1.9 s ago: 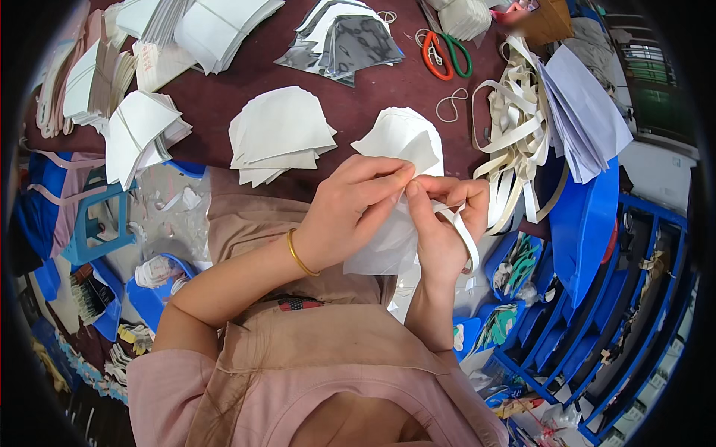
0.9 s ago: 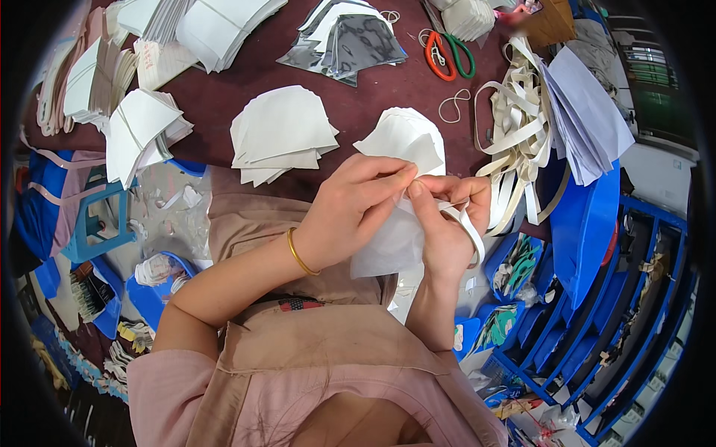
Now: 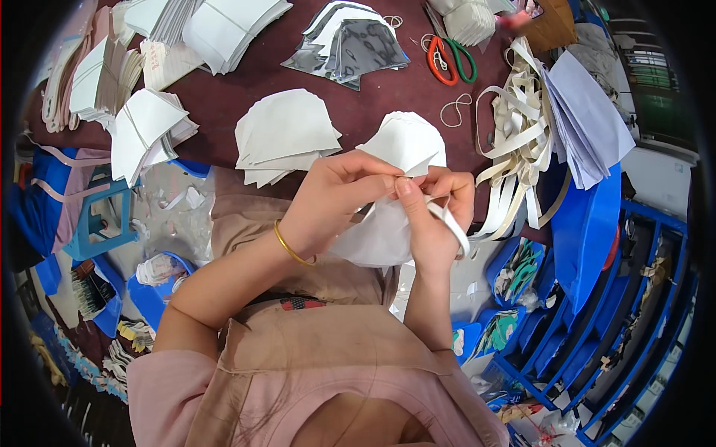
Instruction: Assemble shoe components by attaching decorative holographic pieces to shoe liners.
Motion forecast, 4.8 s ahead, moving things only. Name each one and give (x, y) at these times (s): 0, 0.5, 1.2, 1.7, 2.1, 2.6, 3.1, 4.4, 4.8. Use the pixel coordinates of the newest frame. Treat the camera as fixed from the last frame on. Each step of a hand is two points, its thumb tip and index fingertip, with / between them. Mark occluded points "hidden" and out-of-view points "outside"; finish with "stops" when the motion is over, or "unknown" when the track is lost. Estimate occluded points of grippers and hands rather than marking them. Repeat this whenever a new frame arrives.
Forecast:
bunch of translucent backing sheets: (378, 237) (455, 240) (407, 236) (395, 232) (379, 207) (393, 175) (381, 211) (414, 279) (393, 241)
white strap loop: (453, 226) (519, 249) (453, 225) (440, 231) (452, 193) (490, 174) (432, 218) (470, 278) (458, 245)
white-backed holographic piece: (412, 154) (264, 91) (430, 164) (417, 146) hidden hidden hidden hidden hidden
white-backed holographic piece: (369, 45) (369, 45) (369, 45) (373, 41) (421, 131) (463, 86) (411, 149) (425, 141) (425, 141)
white-backed holographic piece: hidden hidden hidden hidden (369, 42) (369, 42) (369, 42) (369, 45) (409, 189)
left hand: (389, 184)/(397, 179) (256, 132)/(266, 103) (396, 167)/(397, 138) (365, 41)/(363, 24) (403, 133)/(383, 109) (377, 31)/(362, 17) (396, 148)/(401, 134) (337, 41)/(333, 24) (395, 168)/(414, 166)
right hand: (398, 186)/(433, 192) (496, 198)/(511, 208) (430, 185)/(448, 191) (409, 187)/(426, 192) (397, 162)/(434, 148) (463, 121)/(482, 135) (390, 184)/(399, 164) (431, 246)/(446, 250) (408, 215)/(428, 217)

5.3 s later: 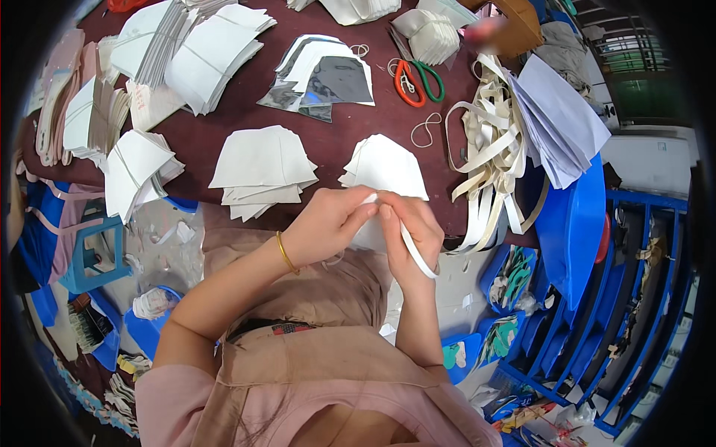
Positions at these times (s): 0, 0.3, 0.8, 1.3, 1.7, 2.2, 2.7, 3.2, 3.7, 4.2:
bunch of translucent backing sheets: (369, 237) (355, 244) (416, 287) (395, 250) (350, 253) (374, 249) (411, 254) (411, 264) (382, 247) (378, 255)
white strap loop: (415, 253) (410, 266) (488, 325) (457, 222) (432, 228) (484, 227) (477, 235) (471, 243) (427, 249) (426, 257)
white-backed holographic piece: (370, 203) (376, 215) (382, 145) stops
white-backed holographic piece: (340, 80) (340, 80) (346, 81) (381, 173) (391, 196) (426, 179) (469, 208) (407, 198) (382, 206) hidden
white-backed holographic piece: hidden hidden hidden hidden hidden (300, 131) (351, 153) (401, 189) (394, 184) hidden
left hand: (375, 208)/(377, 201) (379, 191)/(374, 208) (340, 72)/(344, 54) (379, 140)/(378, 129) (392, 189)/(395, 178) (266, 111)/(275, 109) (331, 130)/(337, 121) (395, 171)/(399, 167) (390, 189)/(397, 186) (379, 223)/(402, 188)
right hand: (384, 212)/(387, 192) (387, 230)/(390, 226) (462, 312)/(473, 312) (421, 198)/(430, 200) (392, 205)/(392, 204) (461, 199)/(457, 185) (498, 230)/(497, 203) (438, 209)/(452, 213) (399, 202)/(411, 204) (395, 226)/(406, 226)

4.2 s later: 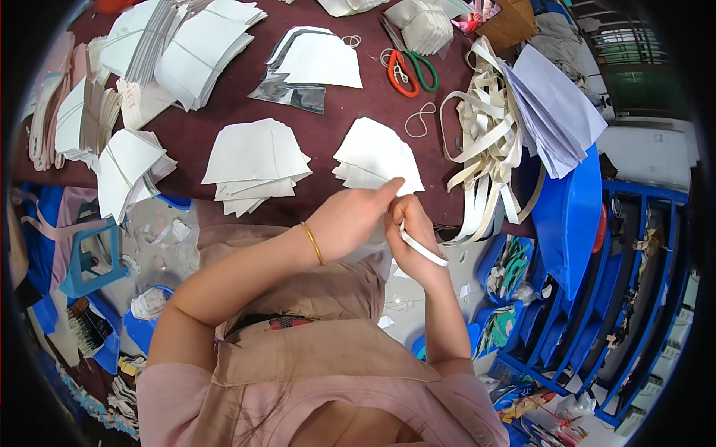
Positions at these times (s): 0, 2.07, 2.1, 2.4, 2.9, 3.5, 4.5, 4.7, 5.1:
bunch of translucent backing sheets: (374, 248) (386, 274) (385, 274) (393, 259) (369, 254) (370, 244) (344, 240) (344, 235) (345, 232)
white strap loop: (422, 249) (430, 255) (429, 256) (445, 267) (425, 244) (429, 231) (414, 236) (402, 250) (412, 255)
white-backed holographic piece: hidden (360, 222) (359, 222) (360, 220) (378, 180) (388, 164) (381, 182) (378, 171) (384, 176)
left hand: (373, 216)/(395, 180) (344, 214)/(336, 215) (343, 217)/(336, 219) (355, 207)/(361, 207) (359, 192)/(367, 184) (366, 198)/(373, 179) (369, 196)/(368, 170) (363, 172)/(373, 174) (369, 179)/(374, 180)
right hand: (390, 218)/(401, 218) (390, 211)/(412, 216) (391, 212)/(412, 217) (421, 221)/(435, 229) (375, 207)/(399, 214) (382, 196)/(407, 204) (378, 196)/(385, 174) (377, 203)/(378, 192) (385, 214)/(381, 206)

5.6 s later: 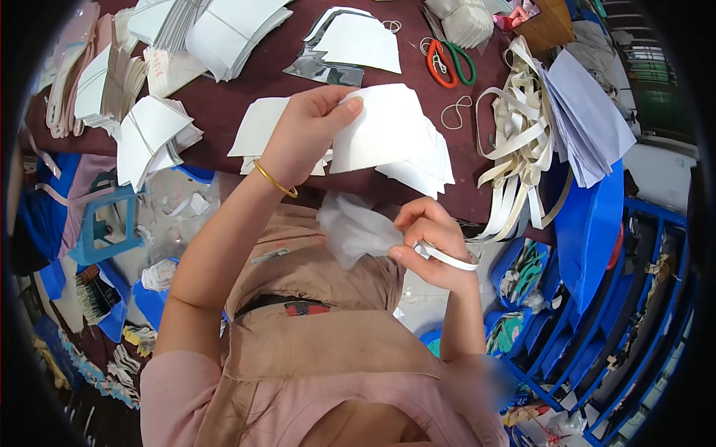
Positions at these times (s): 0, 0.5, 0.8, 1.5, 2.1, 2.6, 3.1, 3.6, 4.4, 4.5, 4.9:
bunch of translucent backing sheets: (358, 229) (338, 235) (346, 229) (377, 223) (345, 233) (376, 267) (381, 241) (373, 241) (383, 255) (390, 240) (366, 226)
white strap loop: (447, 258) (403, 266) (401, 266) (436, 226) (426, 292) (434, 271) (454, 223) (422, 269) (435, 262) (447, 241) (477, 205)
white-backed holographic piece: (378, 129) (412, 149) (412, 149) (412, 149) (412, 149) hidden hidden hidden hidden hidden hidden
white-backed holographic piece: (359, 42) (372, 46) (377, 54) (376, 176) (335, 150) (411, 129) (411, 129) (411, 129) hidden hidden hidden
white-backed holographic piece: hidden hidden hidden (357, 50) (357, 50) (364, 54) (403, 186) (377, 173) (413, 146) stops
white-backed holographic piece: hidden hidden hidden hidden hidden hidden (357, 37) (357, 37) (387, 44) (415, 103) (409, 192)
left hand: (357, 103)/(364, 101) (372, 41)/(377, 25) (373, 51)/(371, 34) (383, 165)/(397, 148) (329, 114)/(336, 118) (358, 43)/(353, 33) (403, 182)/(404, 175) (366, 131)/(372, 144) (389, 48)/(389, 35) (402, 89)/(408, 75) (414, 169)/(416, 161)
right hand: (393, 250)/(411, 246) (348, 249)/(365, 243) (348, 245)/(365, 243) (399, 176)/(407, 152) (391, 262)/(401, 263) (382, 243)/(400, 242) (420, 174)/(425, 149) (392, 217)/(400, 215) (390, 223)/(405, 217) (407, 198)/(418, 180) (442, 159)/(454, 136)

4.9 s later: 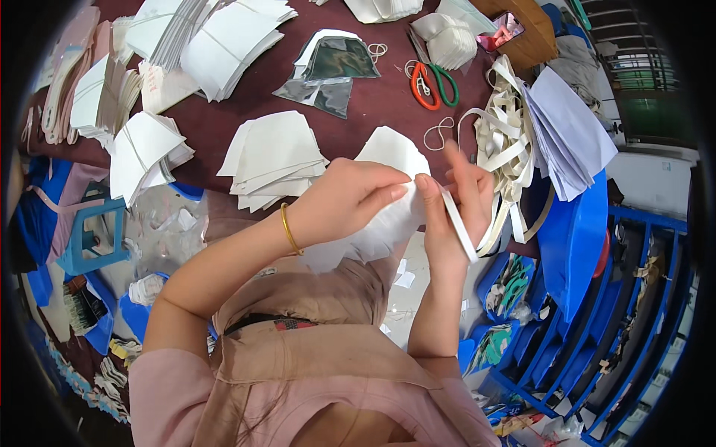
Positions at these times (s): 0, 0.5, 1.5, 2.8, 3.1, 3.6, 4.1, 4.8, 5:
bunch of translucent backing sheets: (352, 246) (363, 266) (358, 243) (363, 267) (362, 259) (370, 241) stops
white strap loop: (459, 226) (440, 259) (416, 304) (445, 239) (442, 238) (448, 254) (451, 248) (451, 242) (452, 242)
white-backed holographic piece: (394, 215) (390, 201) (361, 147) (384, 143) stops
white-backed holographic piece: hidden hidden hidden (411, 203) (407, 198) (399, 170) stops
left hand: (398, 192)/(401, 184) (386, 155)/(391, 143) (334, 115)/(342, 115) (388, 228)/(403, 208) (383, 211)/(398, 198) (383, 206)/(393, 191) (381, 206)/(392, 190) stops
right hand: (425, 183)/(437, 160) (394, 243)/(409, 243) (385, 263)/(396, 266) (404, 215)/(399, 224) (402, 208)/(393, 218) (401, 205)/(429, 208) (404, 202)/(431, 208) stops

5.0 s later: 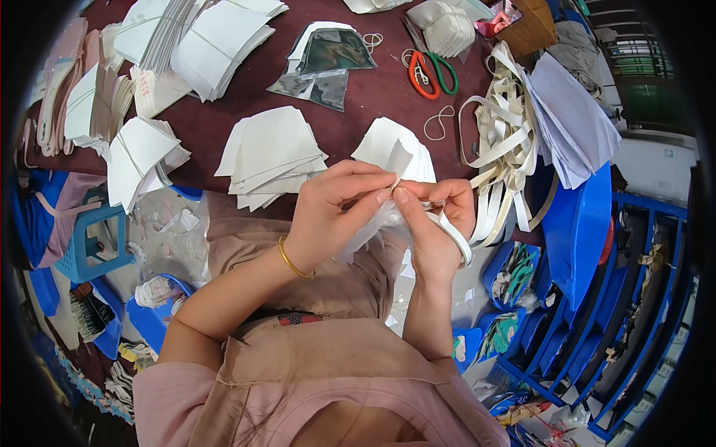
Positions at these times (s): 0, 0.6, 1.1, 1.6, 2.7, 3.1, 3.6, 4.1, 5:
bunch of translucent backing sheets: (371, 230) (378, 229) (374, 229) (372, 222) (349, 243) (352, 240) (351, 241) (350, 238) (354, 234)
white strap loop: (454, 235) (453, 235) (449, 240) (429, 231) (414, 254) (427, 255) (417, 254) (423, 248) (431, 237)
white-backed holographic piece: (398, 161) (395, 158) (398, 160) (383, 161) (381, 176) (381, 175) (381, 172) (383, 169) (386, 168)
left hand: (380, 196)/(390, 178) (379, 196)/(392, 179) (382, 194)/(389, 180) (366, 197)/(376, 183) (359, 203)/(362, 197) (362, 202)/(364, 195) (363, 203)/(367, 196) (361, 200)/(368, 191) (364, 194)/(371, 187)
right hand: (403, 192)/(430, 195) (401, 192)/(430, 193) (401, 191)/(429, 192) (385, 190)/(412, 190) (378, 202)/(401, 205) (382, 201)/(407, 204) (382, 200)/(409, 202) (384, 196)/(409, 197) (386, 192)/(414, 190)

